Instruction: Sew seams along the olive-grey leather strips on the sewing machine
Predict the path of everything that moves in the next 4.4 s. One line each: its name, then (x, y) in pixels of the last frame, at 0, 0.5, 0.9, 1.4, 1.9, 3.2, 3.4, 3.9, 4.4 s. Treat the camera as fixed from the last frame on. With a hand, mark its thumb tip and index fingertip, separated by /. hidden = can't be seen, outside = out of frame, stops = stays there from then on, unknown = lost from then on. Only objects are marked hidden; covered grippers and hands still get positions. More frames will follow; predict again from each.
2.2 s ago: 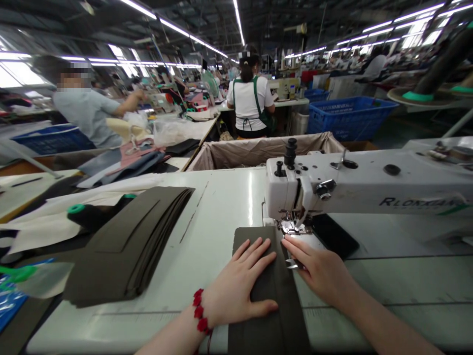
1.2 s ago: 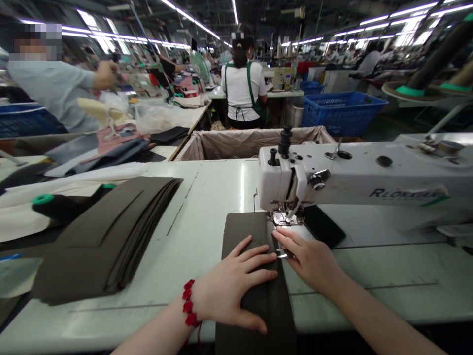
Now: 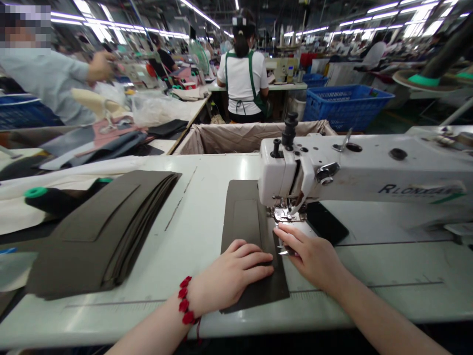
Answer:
olive-grey leather strip: (251, 237) (248, 215) (246, 203) (245, 189) (244, 185) (230, 256) (205, 287) (242, 291) (239, 297)
small metal thread snips: (286, 250) (286, 250) (287, 250) (286, 252) (287, 252) (290, 252) (321, 301) outside (326, 340)
left hand: (254, 274)/(278, 271) (252, 265)/(273, 257) (254, 257)/(270, 245) (260, 253)/(263, 226) (260, 253)/(262, 224) (220, 250)/(231, 230) (209, 283)/(216, 263) (246, 294)/(263, 272) (276, 313)/(287, 277)
right hand: (293, 250)/(277, 231) (293, 250)/(276, 231) (295, 250)/(276, 231) (295, 250)/(276, 232) (294, 250)/(276, 233) (296, 257)/(278, 239) (328, 305)/(310, 272) outside (323, 352)/(320, 346)

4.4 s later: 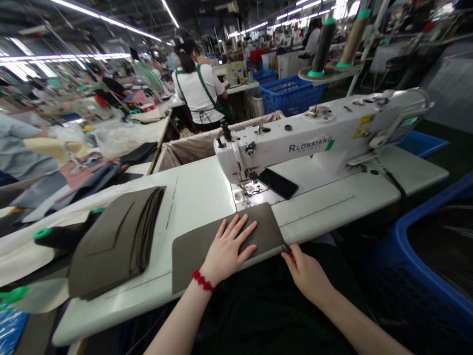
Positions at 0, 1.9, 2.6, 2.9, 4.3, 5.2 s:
olive-grey leather strip: (228, 246) hidden hidden (105, 243) stops
olive-grey leather strip: hidden (456, 260) (375, 236) (262, 248) (239, 239) (236, 238)
small metal thread snips: (287, 250) hidden hidden (343, 301) (252, 211) (252, 211)
right hand: (286, 256)/(286, 256) outside (435, 303)/(450, 306) (328, 316)/(338, 311) (260, 211)/(245, 201) (259, 210)/(245, 201)

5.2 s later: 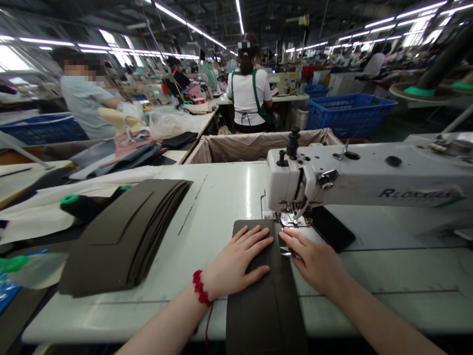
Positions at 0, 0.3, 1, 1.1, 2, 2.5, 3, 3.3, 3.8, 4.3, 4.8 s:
olive-grey leather strip: (262, 288) (263, 284) (261, 267) (261, 263) (256, 225) (254, 211) (251, 197) (250, 194) (251, 193) (250, 194) (223, 243)
left hand: (268, 269)/(276, 240) (271, 297)/(287, 280) (274, 314)/(287, 268) (273, 305)/(287, 268) (269, 272)/(280, 258) (266, 264)/(276, 248) (261, 249)/(269, 231) (261, 248)/(267, 227) (261, 247)/(264, 224) (262, 247)/(261, 221) (240, 239)/(236, 220)

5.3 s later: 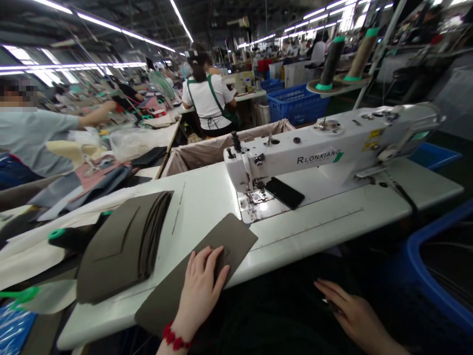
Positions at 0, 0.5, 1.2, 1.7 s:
olive-grey leather strip: (200, 274) (239, 256) (238, 256) hidden
small metal thread snips: (331, 306) (307, 261) (303, 262) (299, 258)
left hand: (223, 267)/(222, 250) (265, 258)/(271, 239) (283, 266)/(283, 236) unknown
right hand: (337, 302)/(317, 283) (307, 269)/(308, 270) (303, 269)/(304, 270) (299, 265)/(301, 267)

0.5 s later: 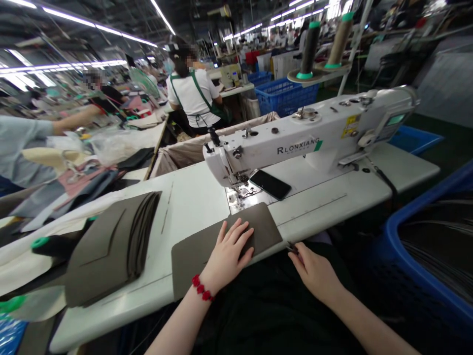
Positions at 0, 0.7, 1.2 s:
left hand: (252, 248)/(257, 230) (270, 255)/(268, 226) unknown

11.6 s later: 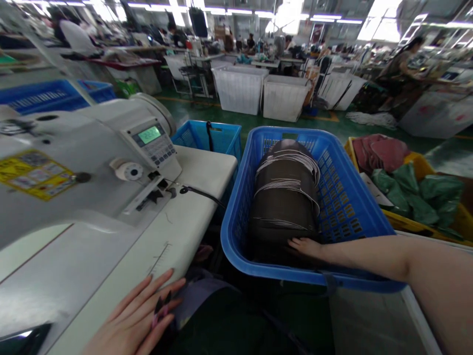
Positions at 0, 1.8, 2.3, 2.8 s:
olive-grey leather strip with pale underside: hidden (305, 186) (332, 206) (285, 248)
right hand: (300, 253)/(287, 251) (308, 195)/(308, 187) (321, 188)/(316, 179) (287, 249)/(280, 251)

